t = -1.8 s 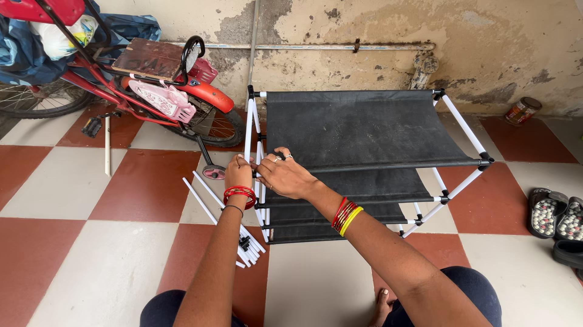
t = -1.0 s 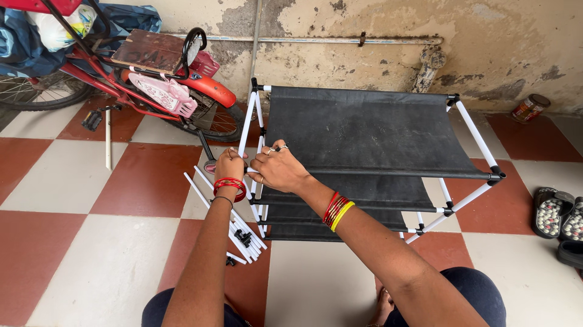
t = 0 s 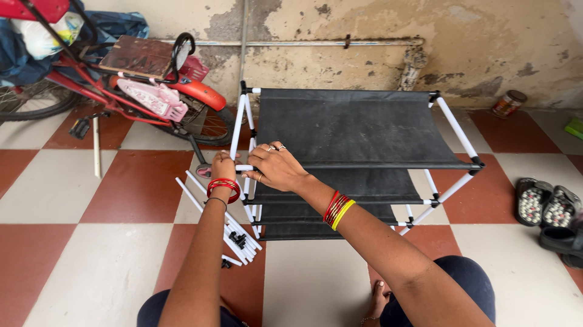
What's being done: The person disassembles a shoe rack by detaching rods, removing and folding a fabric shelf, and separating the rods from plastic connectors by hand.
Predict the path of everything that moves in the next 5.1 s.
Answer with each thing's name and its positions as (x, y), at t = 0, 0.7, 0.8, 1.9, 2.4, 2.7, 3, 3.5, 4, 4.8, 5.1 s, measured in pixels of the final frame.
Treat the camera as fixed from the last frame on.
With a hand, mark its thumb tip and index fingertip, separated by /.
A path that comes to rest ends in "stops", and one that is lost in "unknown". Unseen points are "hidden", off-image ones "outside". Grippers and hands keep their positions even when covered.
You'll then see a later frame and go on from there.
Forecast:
black fabric shelf with white rods: (351, 128) (353, 125) (352, 124) (351, 134) (340, 137) (340, 137) (342, 135) (342, 136) (342, 134) (327, 138) (319, 139)
white-framed shoe rack with black shelves: (344, 186) (342, 182) (344, 181) (328, 187) (333, 188) (333, 188) (333, 187) (332, 188) (332, 187) (339, 187) (343, 187)
left hand: (223, 151)/(236, 156) (313, 142)/(313, 135) (337, 148)/(337, 141) (435, 176)/(437, 166) (420, 167)/(426, 165) (416, 167)/(422, 164) (409, 168)/(416, 165) (455, 176)/(453, 165) (449, 167)/(451, 165) (413, 120)/(416, 99) (408, 111)/(401, 89)
right hand: (246, 177)/(253, 164) (317, 147)/(318, 136) (336, 148)/(335, 137) (460, 127)/(456, 139) (452, 127)/(450, 142) (446, 133)/(445, 142) (444, 134)/(443, 142) (443, 135)/(444, 143) (442, 134)/(442, 142) (447, 136)/(449, 128) (447, 136)/(449, 127)

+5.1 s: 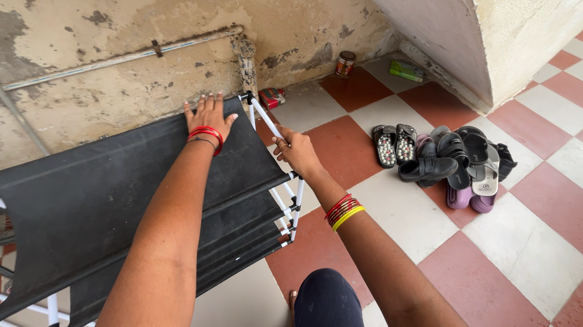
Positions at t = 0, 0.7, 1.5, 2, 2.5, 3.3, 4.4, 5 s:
left hand: (234, 115)/(218, 92) (222, 127)/(205, 102) (290, 174)/(286, 173) (288, 169)/(285, 178) (289, 176)/(284, 170) (285, 176)/(283, 175) (283, 188)/(279, 182) (208, 189)/(206, 175)
right hand: (275, 138)/(276, 125) (276, 137)/(277, 126) (276, 134)/(280, 137) (276, 134)/(280, 136) (275, 134)/(279, 137) (274, 134)/(277, 138) (278, 135)/(284, 137) (280, 139)/(290, 126)

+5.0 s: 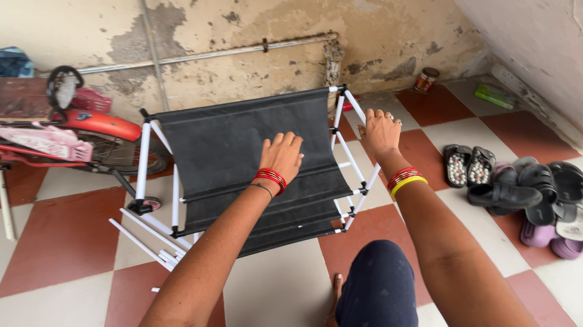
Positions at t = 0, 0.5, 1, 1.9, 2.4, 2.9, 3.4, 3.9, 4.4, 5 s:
black fabric shelf with white rods: (248, 144) (248, 147) (248, 147) (257, 143) (255, 139) (260, 141) (260, 141) stops
white-framed shoe rack with black shelves: (260, 195) (260, 199) (266, 196) (263, 192) (262, 190) (263, 189) (261, 189) (259, 185) (262, 186) (265, 184)
left hand: (300, 155)/(300, 144) (206, 154)/(199, 138) (161, 158)/(140, 158) (155, 155)/(154, 163) (157, 154)/(157, 162) (159, 152)/(157, 160) (157, 152)/(158, 160) (154, 152)/(156, 162) (154, 151)/(160, 159) (158, 154)/(162, 162)
right hand: (359, 129)/(370, 119) (271, 144)/(273, 129) (232, 149)/(231, 136) (228, 112)/(216, 108) (209, 113)/(206, 102) (164, 117)/(165, 110) (165, 117)/(169, 115) stops

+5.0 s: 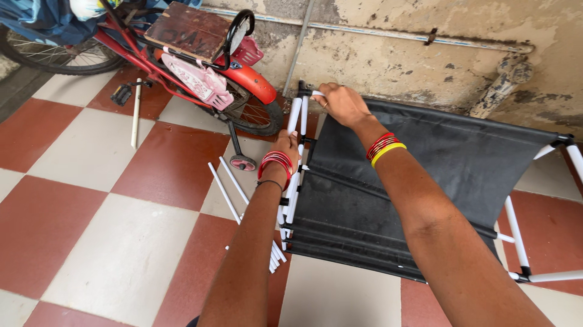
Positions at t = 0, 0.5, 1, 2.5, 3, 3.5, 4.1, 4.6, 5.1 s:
black fabric shelf with white rods: (419, 162) (421, 166) (415, 165) (414, 166) (396, 164) (386, 163) (378, 161) stops
white-framed shoe rack with black shelves: (390, 211) (391, 216) (384, 217) (380, 219) (385, 226) (388, 227) (387, 231) (392, 234) (394, 232)
left hand: (293, 135)/(291, 142) (269, 137)/(269, 143) (282, 138)/(257, 134) (500, 176)/(518, 153) (503, 160)/(535, 133) (496, 152)/(511, 128) (518, 138)/(508, 130) (509, 146)/(514, 130) (505, 138)/(508, 139)
right hand: (315, 96)/(322, 93) (313, 110)/(320, 101) (344, 117)/(348, 92) (540, 175)/(563, 143) (545, 176)/(564, 145) (548, 177)/(568, 145) stops

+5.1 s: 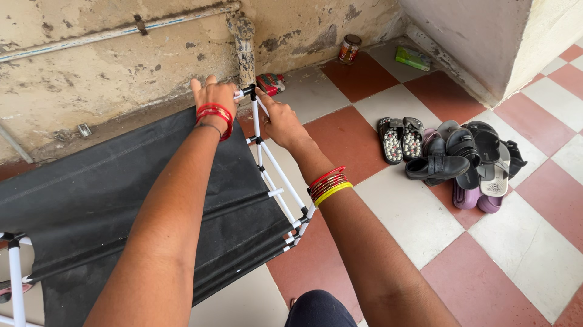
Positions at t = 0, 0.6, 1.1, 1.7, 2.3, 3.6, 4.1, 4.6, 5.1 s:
black fabric shelf with white rods: (123, 191) (123, 190) (121, 189) (121, 189) (115, 190) (120, 188) (122, 191) (122, 190) (136, 195)
left hand: (230, 98)/(234, 98) (235, 98)/(236, 90) (233, 97)/(235, 97) (234, 98)/(235, 98) (236, 98)/(236, 97) (234, 95)/(238, 97) (242, 104)/(237, 93) (234, 96)/(238, 91) (223, 114)/(224, 122)

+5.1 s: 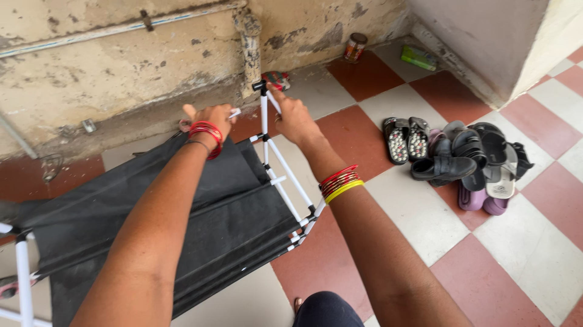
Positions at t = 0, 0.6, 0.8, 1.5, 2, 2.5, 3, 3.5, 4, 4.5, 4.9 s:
black fabric shelf with white rods: (141, 193) (156, 191) (154, 191) (156, 194) (156, 194) (165, 199) (174, 212) (173, 225) (200, 212) (224, 193) (208, 198)
left hand: (229, 113)/(230, 121) (237, 159)/(241, 134) (234, 176)/(238, 151) (214, 225)/(215, 200) (178, 284)/(185, 253) (179, 279)/(191, 250) (174, 285)/(187, 252) (166, 312)/(169, 267) (177, 305)/(166, 267) (177, 288)/(164, 255) (216, 276)/(223, 276)
right hand: (282, 118)/(270, 81) (280, 111)/(271, 78) (272, 108)/(270, 79) (242, 192)/(235, 175) (207, 222)/(206, 203) (218, 216)/(214, 201) (221, 225)/(219, 208) (196, 277)/(169, 258) (205, 260)/(188, 234) (201, 240)/(205, 210) (189, 251)/(196, 227)

